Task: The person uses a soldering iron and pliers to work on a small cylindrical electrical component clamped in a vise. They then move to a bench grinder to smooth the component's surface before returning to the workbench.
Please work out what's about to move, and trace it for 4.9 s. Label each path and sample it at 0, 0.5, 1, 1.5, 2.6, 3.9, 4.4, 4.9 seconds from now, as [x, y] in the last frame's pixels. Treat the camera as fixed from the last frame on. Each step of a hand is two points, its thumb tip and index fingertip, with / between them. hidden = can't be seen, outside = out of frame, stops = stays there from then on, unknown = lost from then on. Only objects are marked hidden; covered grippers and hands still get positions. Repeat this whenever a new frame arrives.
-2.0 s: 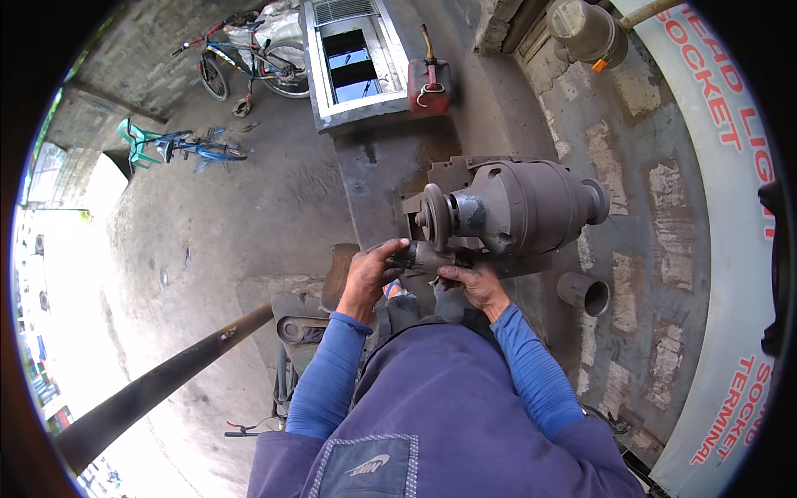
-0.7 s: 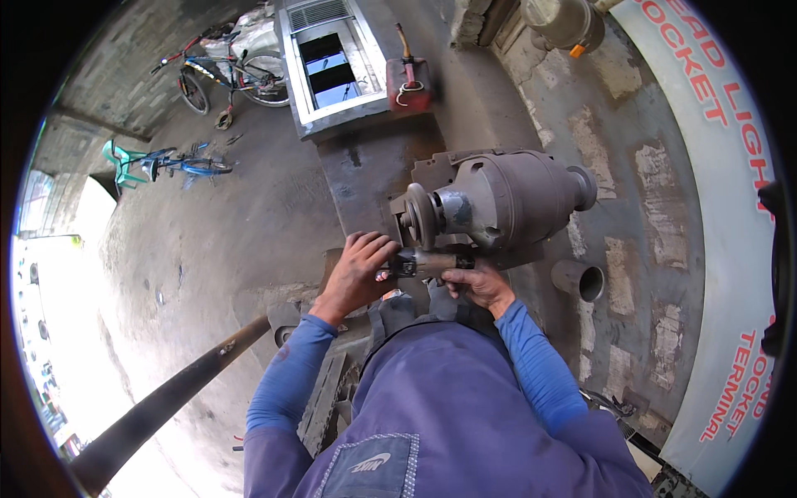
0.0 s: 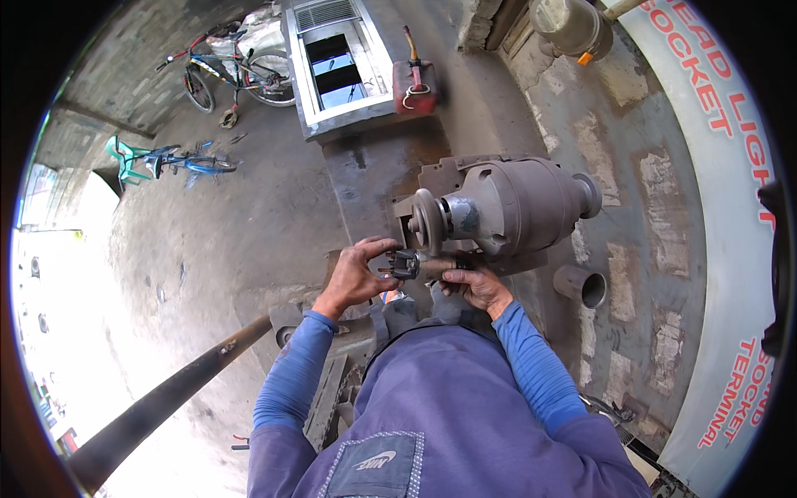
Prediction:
cylindrical metal starter solenoid: [426, 266] [433, 268] [420, 265] [408, 264] [413, 260] [435, 266] [427, 264] [422, 266]
left hand: [395, 282]/[395, 244] [406, 285]/[403, 252] [400, 284]/[390, 252] [391, 275]/[381, 255] [387, 253]/[392, 264] [403, 274]/[412, 247] [397, 280]/[404, 249] [396, 284]/[400, 252]

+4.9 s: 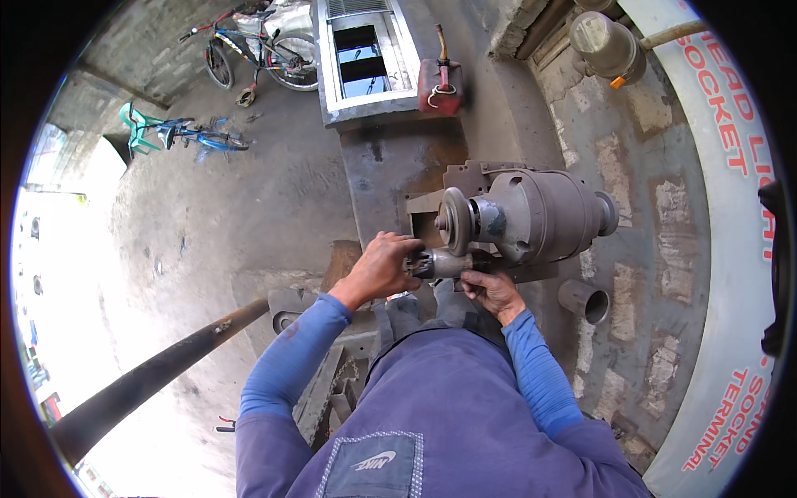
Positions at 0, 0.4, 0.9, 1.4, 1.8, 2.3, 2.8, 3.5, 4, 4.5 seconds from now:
cylindrical metal starter solenoid: [440, 264] [426, 263] [429, 265] [431, 259] [430, 260] [427, 263] [440, 263] [443, 296] [413, 308] [443, 356]
left hand: [413, 280]/[420, 248] [404, 285]/[403, 249] [411, 280]/[404, 259] [414, 250]/[409, 260] [411, 245]/[415, 263] [405, 248]/[410, 264] [418, 264]/[418, 269] [425, 322]/[427, 282] [408, 346]/[391, 322] [439, 393]/[416, 368]
right hand: [464, 275]/[461, 262] [453, 275]/[447, 266] [459, 272]/[454, 254] [473, 253]/[459, 254] [477, 245]/[456, 258] [474, 241]/[458, 262] [482, 244]/[466, 255] [476, 285]/[467, 275] [519, 263]/[510, 266] [469, 357]/[451, 330]

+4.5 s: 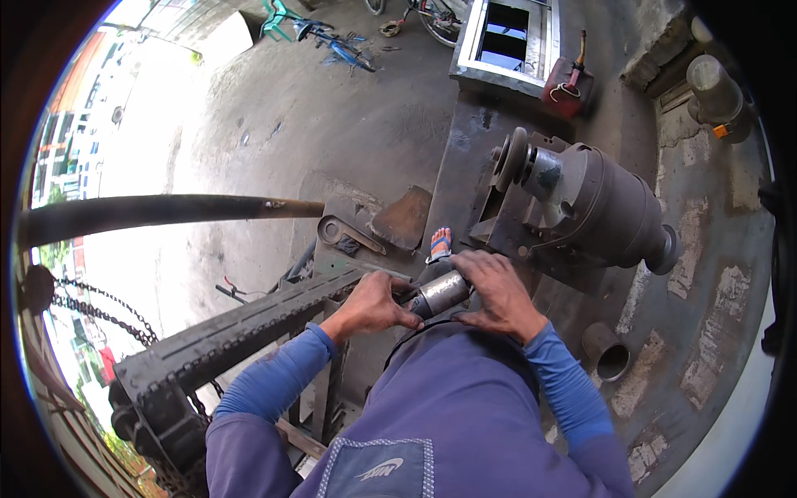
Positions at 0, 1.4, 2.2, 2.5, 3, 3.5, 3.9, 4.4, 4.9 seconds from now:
cylindrical metal starter solenoid: [441, 294] [337, 489] [357, 476] [364, 476] [357, 494] [343, 485] hidden hidden hidden
left hand: [415, 325]/[410, 293] [404, 497]/[401, 492] outside outside outside outside outside [298, 496]/[299, 493] outside
right hand: [465, 312]/[462, 272] [338, 496]/[350, 486] [360, 480]/[365, 471] [367, 480]/[371, 471] [360, 497]/[363, 492] [343, 491]/[351, 482] [325, 483]/[333, 476] [298, 491]/[301, 485] outside

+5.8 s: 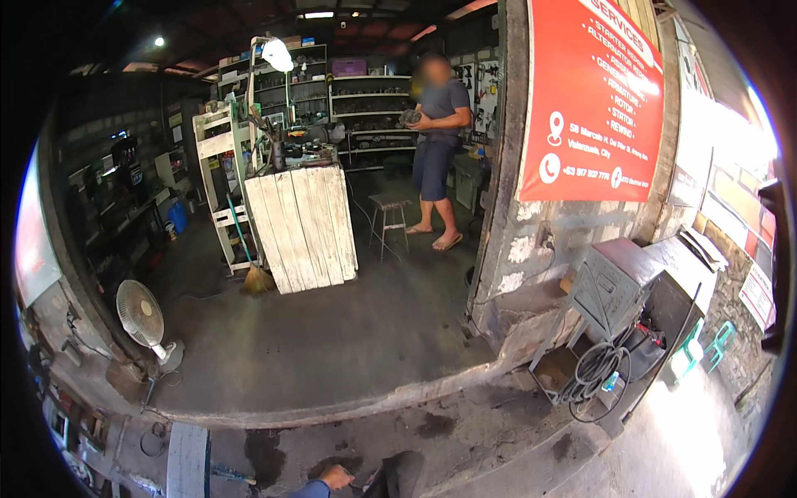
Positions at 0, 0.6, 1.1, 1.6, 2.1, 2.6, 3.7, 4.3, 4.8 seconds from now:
cylindrical metal starter solenoid: hidden hidden hidden [471, 298] [462, 262] [453, 231] [442, 209] stops
left hand: [354, 479]/[347, 482] [344, 389]/[346, 397] [317, 368]/[321, 374] [326, 281]/[330, 282] [298, 277]/[299, 288] [310, 229]/[311, 235] [309, 214]/[306, 221] [327, 220]/[326, 230] [326, 224]/[327, 235]
right hand: [513, 497]/outside [494, 460]/[484, 469] [481, 392]/[473, 403] [468, 294]/[462, 308] [464, 272]/[460, 286] [454, 227]/[450, 236] [441, 207]/[440, 212] stops

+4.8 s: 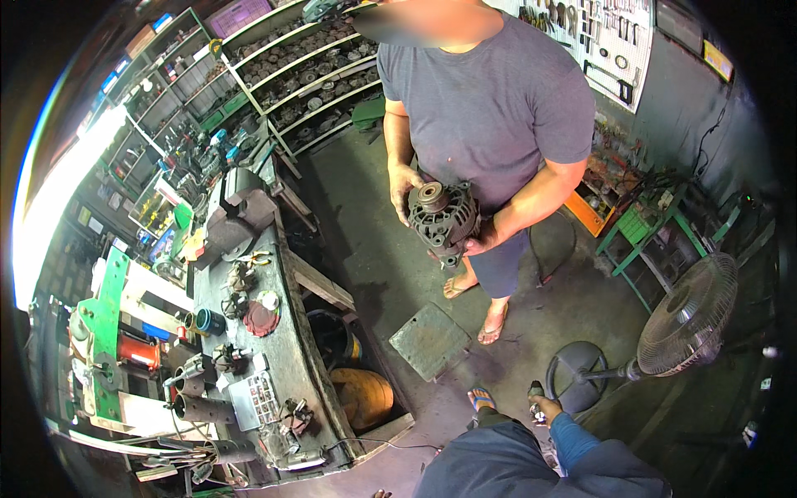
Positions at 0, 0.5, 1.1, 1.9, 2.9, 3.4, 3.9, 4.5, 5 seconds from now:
cylindrical metal starter solenoid: [537, 397] [538, 408] [542, 454] [540, 462] [560, 439] [556, 379] [567, 352] [578, 317] hidden
left hand: [378, 493]/[382, 488] outside/[392, 493] outside [378, 483]/[383, 479] [349, 468]/[341, 461] [334, 478]/[334, 477] [331, 481]/[333, 480] [340, 478]/[349, 476] [344, 476]/[338, 482]
right hand: [529, 397]/[532, 405] [531, 411]/[534, 416] [538, 454]/[538, 462] [534, 463]/[535, 469] [557, 435]/[554, 442] [554, 379]/[555, 387] [573, 374]/[571, 380] [578, 323]/[582, 333] [581, 307]/[583, 317]

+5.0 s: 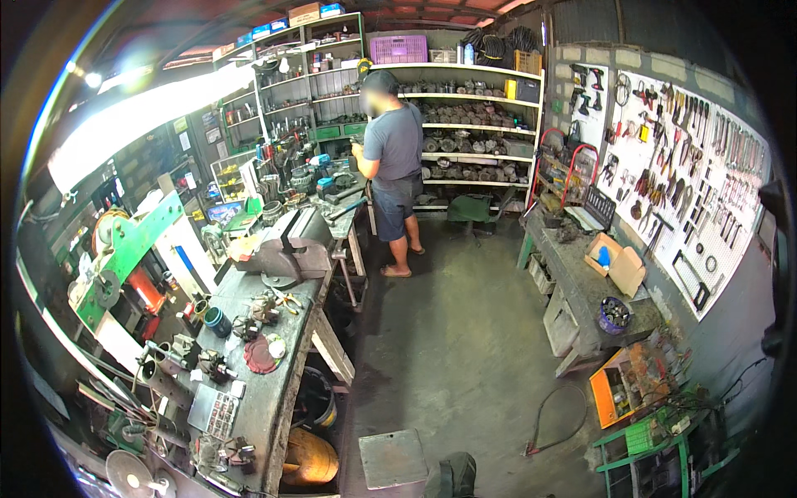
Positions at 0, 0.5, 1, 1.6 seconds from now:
left hand: outside [242, 480]/[245, 486] [370, 302]/[365, 300] [381, 253]/[377, 255]
right hand: outside [546, 422]/[544, 430] [522, 359]/[519, 366] [508, 283]/[506, 289]

